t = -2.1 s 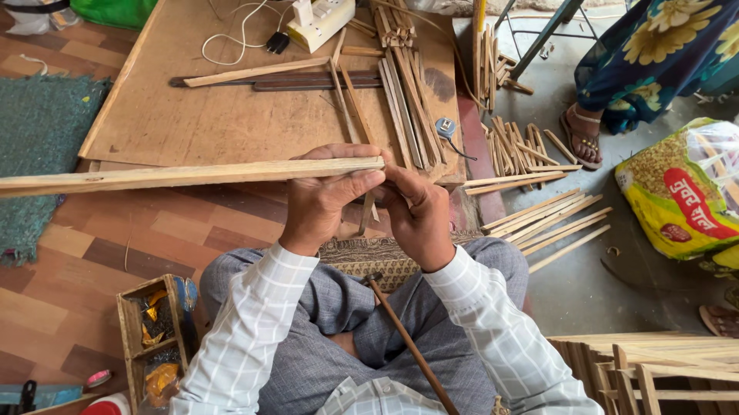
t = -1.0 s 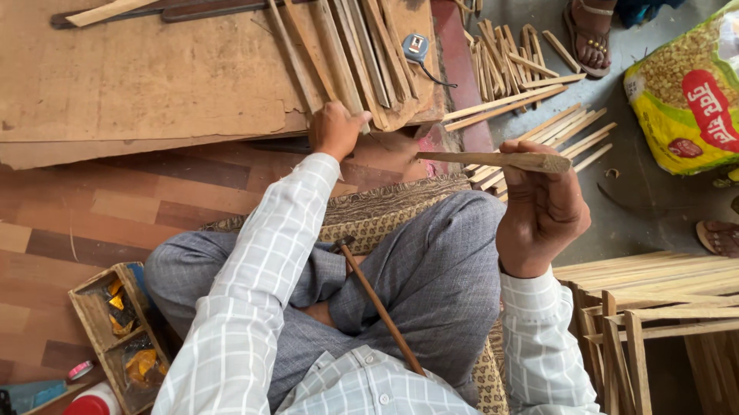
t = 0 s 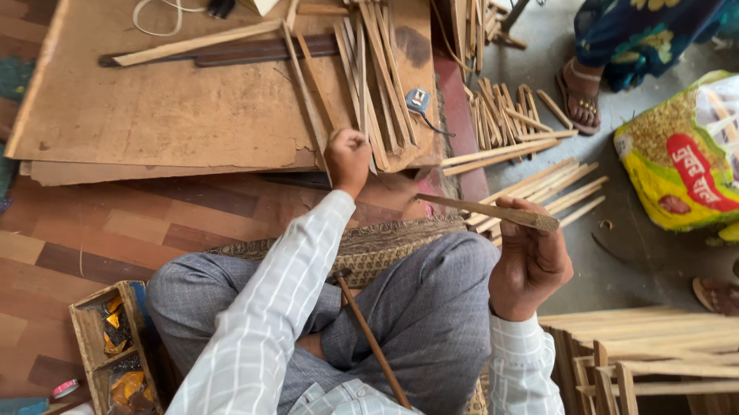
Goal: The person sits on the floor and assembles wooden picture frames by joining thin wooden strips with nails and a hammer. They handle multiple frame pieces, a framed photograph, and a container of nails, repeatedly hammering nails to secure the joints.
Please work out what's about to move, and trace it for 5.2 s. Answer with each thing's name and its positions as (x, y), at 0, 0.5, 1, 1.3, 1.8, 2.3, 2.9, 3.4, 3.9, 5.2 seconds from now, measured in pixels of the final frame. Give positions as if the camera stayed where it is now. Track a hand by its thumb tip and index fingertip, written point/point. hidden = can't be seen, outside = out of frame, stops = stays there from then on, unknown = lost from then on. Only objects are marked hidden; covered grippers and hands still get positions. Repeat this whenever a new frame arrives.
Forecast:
wooden-handled hammer: (372, 338) (372, 338) (372, 338) (372, 338) (372, 338) (372, 338) (372, 338) (359, 323) (440, 183) (417, 201)
wooden strip with nail at the tip: (487, 211) (460, 230) (389, 228) (300, 222) (294, 219) (294, 222) (294, 225) (285, 225) (274, 225) (281, 227)
long thin wooden strip: (361, 81) (364, 129) (164, 203) (38, 233) (28, 221) (32, 222) (37, 227) (106, 221) (71, 240) (62, 244)
left hand: (363, 142)/(363, 141) (369, 216)/(377, 209) (331, 250)/(333, 232) (302, 203)/(305, 175) (280, 185)/(289, 159) (281, 181)/(287, 158) (284, 187)/(287, 169) (303, 171)/(301, 163) (291, 160)/(290, 150) (299, 160)/(289, 159)
right hand: (510, 221)/(521, 208) (489, 232)/(504, 216) (396, 234)/(395, 214) (327, 200)/(325, 186) (311, 189)/(306, 173) (304, 185)/(299, 161) (301, 192)/(297, 169) (366, 340)/(369, 297) (488, 250)/(490, 215) (483, 251)/(480, 214)

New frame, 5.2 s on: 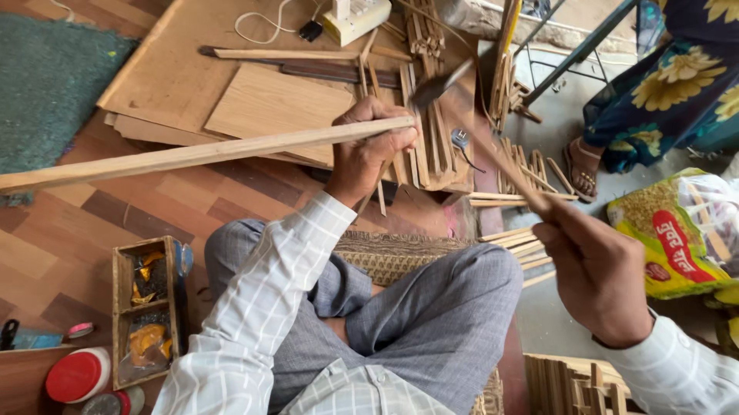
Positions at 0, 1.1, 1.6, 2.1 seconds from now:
wooden-handled hammer: (508, 171) (392, 319) (419, 312) hidden
wooden strip with nail at the tip: (375, 184) (391, 183) hidden hidden
long thin wooden strip: (208, 152) (371, 120) (344, 142) (319, 163)
left hand: (408, 131)/(399, 130) (376, 147)/(365, 128) unknown
right hand: (543, 228)/(544, 198) (373, 340)/(382, 322) (377, 308)/(388, 284) (387, 318)/(393, 301)

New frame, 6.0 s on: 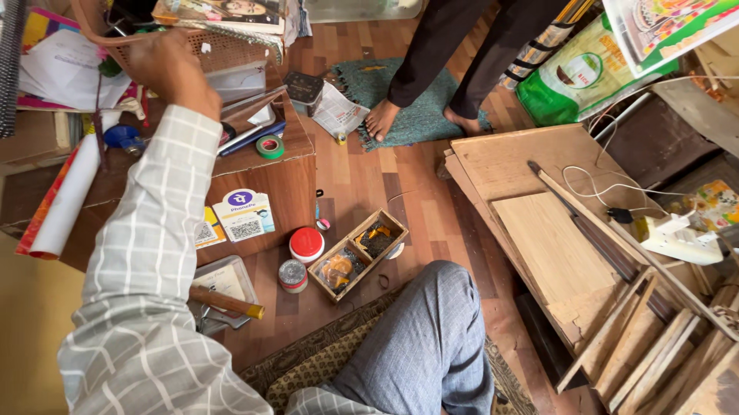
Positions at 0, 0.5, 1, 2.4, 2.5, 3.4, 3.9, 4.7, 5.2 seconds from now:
framed photograph: (219, 14) (279, 13) (341, 12) (612, 371) (611, 375) (639, 374) (598, 377) (570, 367) (521, 246)

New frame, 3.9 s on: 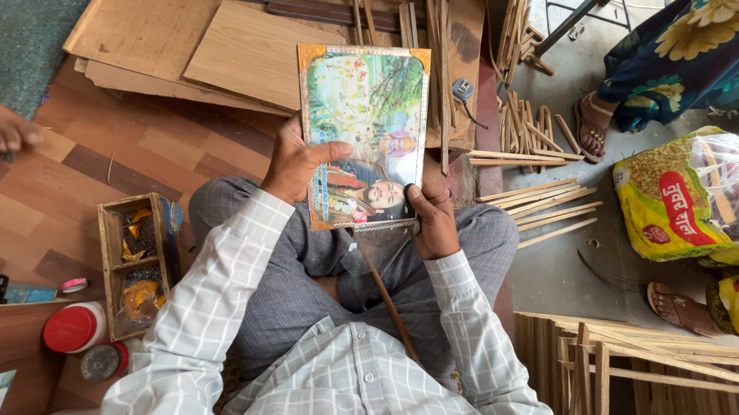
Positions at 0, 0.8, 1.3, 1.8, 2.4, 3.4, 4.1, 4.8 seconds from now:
framed photograph: (364, 136) (352, 145) (218, 90) (104, 125) (39, 141) (85, 153) stops
left hand: (349, 146)/(345, 111) (309, 141)/(317, 141) (204, 156)/(208, 143) (123, 186)/(127, 171) (67, 160)/(66, 158) (319, 120)/(322, 119) (312, 119)/(315, 124) (319, 110)/(322, 106)
right hand: (414, 188)/(402, 179) (402, 183)/(389, 177) (328, 130)/(302, 141) (203, 150)/(186, 137) (441, 175)/(432, 169) (410, 156)/(409, 146) (387, 155)/(395, 135) (380, 146)/(389, 133)

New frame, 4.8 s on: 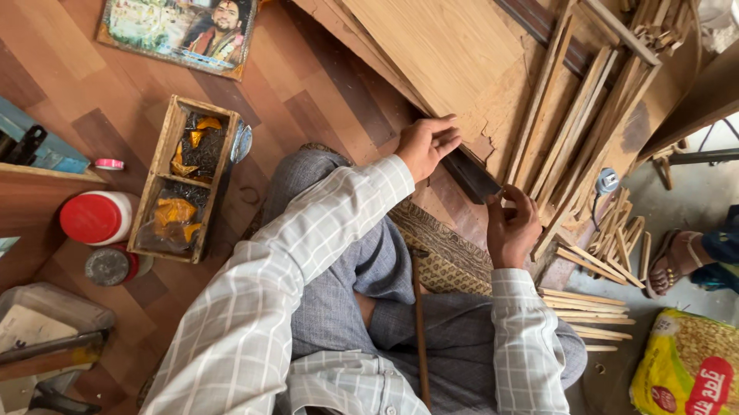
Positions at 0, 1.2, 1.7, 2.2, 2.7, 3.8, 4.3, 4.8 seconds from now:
light rectangular plywood panel: (445, 52) (459, 63) stops
left hand: (450, 120)/(454, 115) (391, 71)/(388, 70) (451, 117)/(447, 115) (189, 194)/(182, 184) (180, 234)/(178, 213) (182, 207)/(176, 201) (40, 183)/(14, 171) (351, 301)/(345, 289)
right hand: (490, 197)/(506, 188) (492, 201)/(508, 191) (509, 193)/(523, 184) (484, 213)/(490, 205) (486, 220)/(490, 213) (503, 210)/(519, 204) unknown

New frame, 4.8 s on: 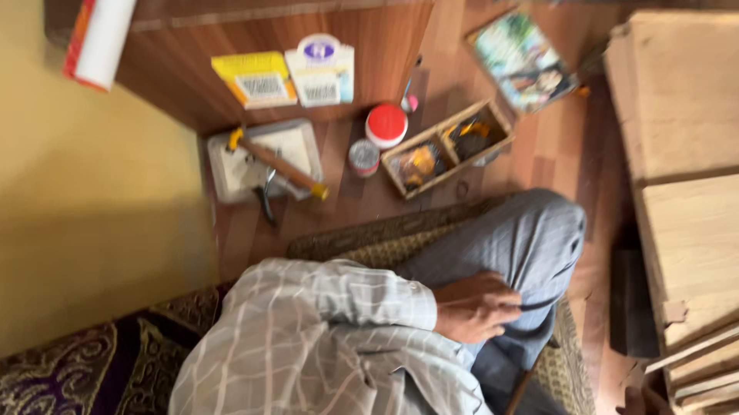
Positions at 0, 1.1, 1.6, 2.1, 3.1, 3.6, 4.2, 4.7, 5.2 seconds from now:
wooden-handled hammer: (520, 394) (516, 400) (524, 376) (517, 379) (589, 324) (584, 327) (584, 327) (584, 327) hidden
left hand: (501, 326)/(504, 314) (519, 344)/(532, 335) (558, 327)/(571, 319) (542, 331)/(554, 324) (538, 356)/(548, 344) (542, 384)/(538, 365) (598, 363)/(601, 355) outside outside
right hand: (633, 382)/(647, 387) (531, 366)/(544, 362) (494, 367)/(530, 357) (492, 397)/(511, 385) (606, 356)/(624, 352) (591, 377)/(620, 372) outside outside outside

